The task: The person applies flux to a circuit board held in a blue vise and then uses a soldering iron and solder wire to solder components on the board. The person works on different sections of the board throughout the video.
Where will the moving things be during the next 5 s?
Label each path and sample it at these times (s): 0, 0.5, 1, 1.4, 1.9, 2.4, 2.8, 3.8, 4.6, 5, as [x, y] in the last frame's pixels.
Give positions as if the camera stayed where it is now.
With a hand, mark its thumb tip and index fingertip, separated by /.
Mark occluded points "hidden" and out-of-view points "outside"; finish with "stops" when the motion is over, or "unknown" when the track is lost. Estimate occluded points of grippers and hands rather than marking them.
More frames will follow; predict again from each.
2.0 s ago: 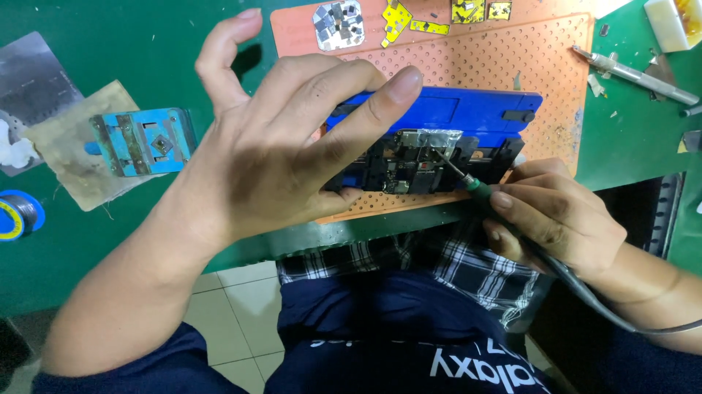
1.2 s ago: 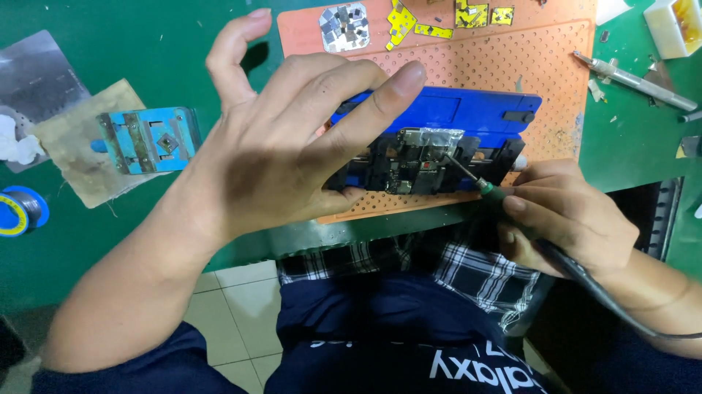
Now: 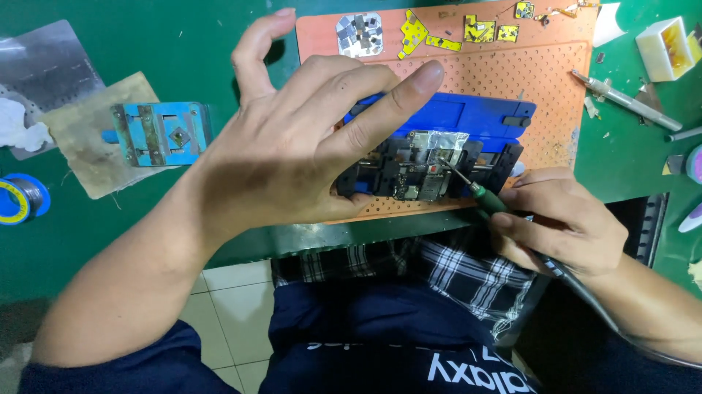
blue vise with clamped circuit board: [431, 146] [433, 145] [433, 145] [434, 144] [409, 157] [395, 162] stops
soldering iron with green grip: [516, 224] [513, 224] [512, 222] [512, 220] [546, 230] [522, 214] [516, 212] stops
left hand: [374, 142]/[419, 83] [377, 141]/[425, 83] [362, 125]/[426, 83] [375, 135]/[428, 83] [378, 194]/[406, 76] [370, 215]/[407, 80] [379, 224]/[403, 86] [377, 218]/[405, 82] [370, 221]/[401, 88] [377, 220]/[402, 88]
right hand: [494, 226]/[503, 221] [490, 223]/[499, 219] [490, 223]/[500, 216] [489, 218]/[498, 214] [525, 238]/[540, 215] [501, 223]/[513, 211] [498, 221]/[506, 208] stops

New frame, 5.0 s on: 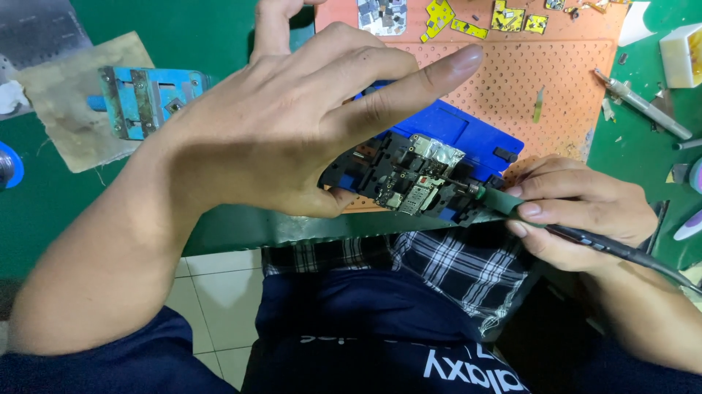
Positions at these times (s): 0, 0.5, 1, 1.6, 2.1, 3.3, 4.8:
blue vise with clamped circuit board: [419, 154] [422, 153] [422, 153] [422, 153] [421, 153] [474, 137] [467, 142]
soldering iron with green grip: [532, 218] [531, 217] [534, 218] [535, 218] [534, 218] [564, 238] [519, 229]
left hand: [392, 215]/[452, 72] [382, 205]/[453, 69] [381, 207]/[458, 70] [384, 206]/[456, 68] [382, 206]/[457, 67] [403, 175]/[460, 33] [451, 210]/[476, 66]
right hand: [512, 221]/[522, 213] [511, 221]/[521, 213] [515, 222]/[525, 213] [516, 221]/[528, 215] [515, 222]/[525, 213] [553, 253]/[567, 229] [501, 232]/[506, 216]

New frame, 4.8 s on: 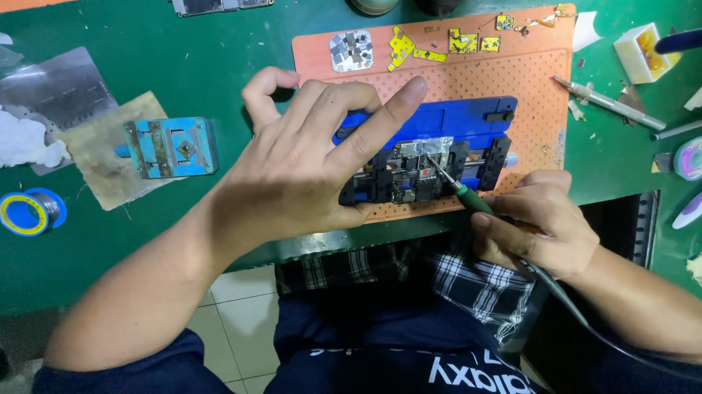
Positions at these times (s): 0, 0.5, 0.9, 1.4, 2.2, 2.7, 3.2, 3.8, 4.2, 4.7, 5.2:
blue vise with clamped circuit board: [422, 152] [420, 155] [416, 203] [474, 240] [446, 207] [442, 153] [439, 147] [442, 150] [443, 151] [416, 163] [406, 192]
soldering iron with green grip: [496, 227] [515, 233] [577, 212] [584, 243] [575, 217] [526, 244] [497, 235] [496, 234] [497, 235] [573, 215] [563, 212]
left hand: [424, 214]/[411, 91] [392, 191]/[407, 93] [403, 258]/[373, 163] [455, 330]/[448, 211] [391, 283]/[475, 156] [437, 236]/[435, 150] [439, 232]/[434, 154] [446, 243]/[437, 166] [446, 242]/[440, 170] [442, 248]/[399, 133] [391, 247]/[434, 111]
right hand: [481, 231]/[480, 215] [503, 242]/[506, 232] [573, 230]/[576, 201] [583, 255]/[571, 213] [589, 247]/[574, 201] [514, 254]/[520, 237] [486, 247]/[481, 236] [484, 249]/[475, 236] [483, 249]/[477, 237] [570, 235]/[565, 196] [549, 224]/[551, 196]

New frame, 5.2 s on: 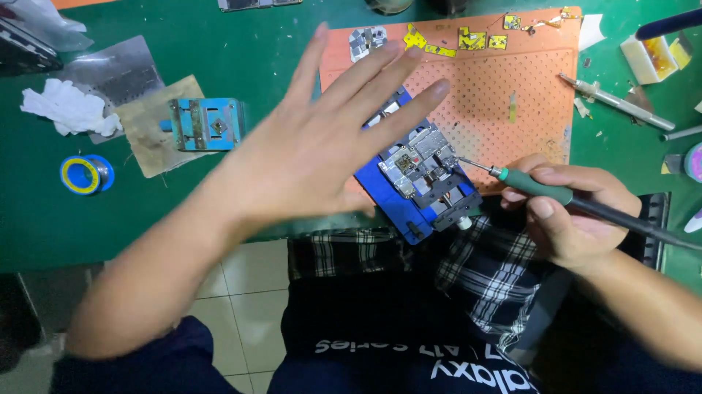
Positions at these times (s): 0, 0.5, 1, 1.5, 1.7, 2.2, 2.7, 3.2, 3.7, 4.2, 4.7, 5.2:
blue vise with clamped circuit board: [408, 166] [440, 164] [452, 118] stops
soldering iron with green grip: [554, 195] [565, 220] [515, 198] [502, 194] stops
left hand: [393, 220]/[434, 93] [434, 201]/[452, 85] [448, 172]/[422, 66] [455, 151]/[422, 64] [416, 111]/[425, 63] [455, 143]/[427, 63] [461, 171]/[427, 69] [458, 166]/[427, 73] [461, 171]/[424, 73] [459, 173]/[424, 72] stops
right hand: [541, 206]/[543, 180] [556, 226]/[560, 203] [493, 198]/[503, 179] [481, 196]/[492, 183] [482, 195]/[492, 181] [481, 192]/[493, 182] [483, 196]/[493, 178] stops

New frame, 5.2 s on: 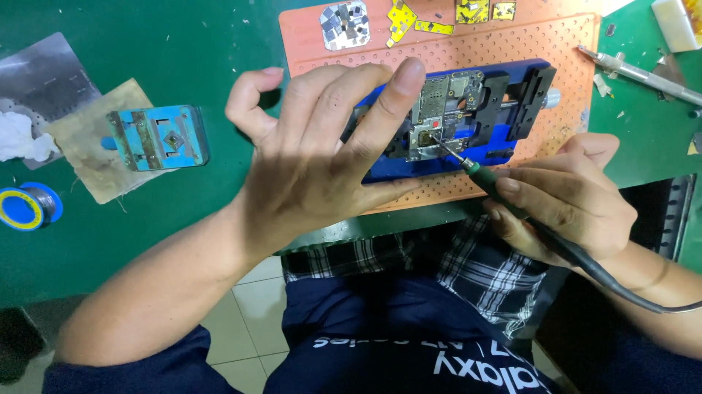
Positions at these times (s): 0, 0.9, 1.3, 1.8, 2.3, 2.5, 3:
blue vise with clamped circuit board: [448, 120] [450, 123] [451, 121] [449, 121] [449, 122] [447, 122] [441, 152]
soldering iron with green grip: [512, 204] [516, 206] [517, 206] [515, 217] [513, 207] [511, 209] [628, 243]
left hand: [455, 190]/[411, 72] [455, 190]/[411, 73] [454, 188]/[411, 75] [454, 185]/[411, 77] [450, 190]/[411, 75] [450, 181]/[413, 69] [438, 205]/[398, 66]
right hand: [489, 204]/[501, 187] [494, 206]/[503, 187] [496, 206]/[505, 186] [495, 220]/[505, 198] [493, 213]/[505, 188] [493, 212]/[506, 192] [613, 253]/[620, 217]

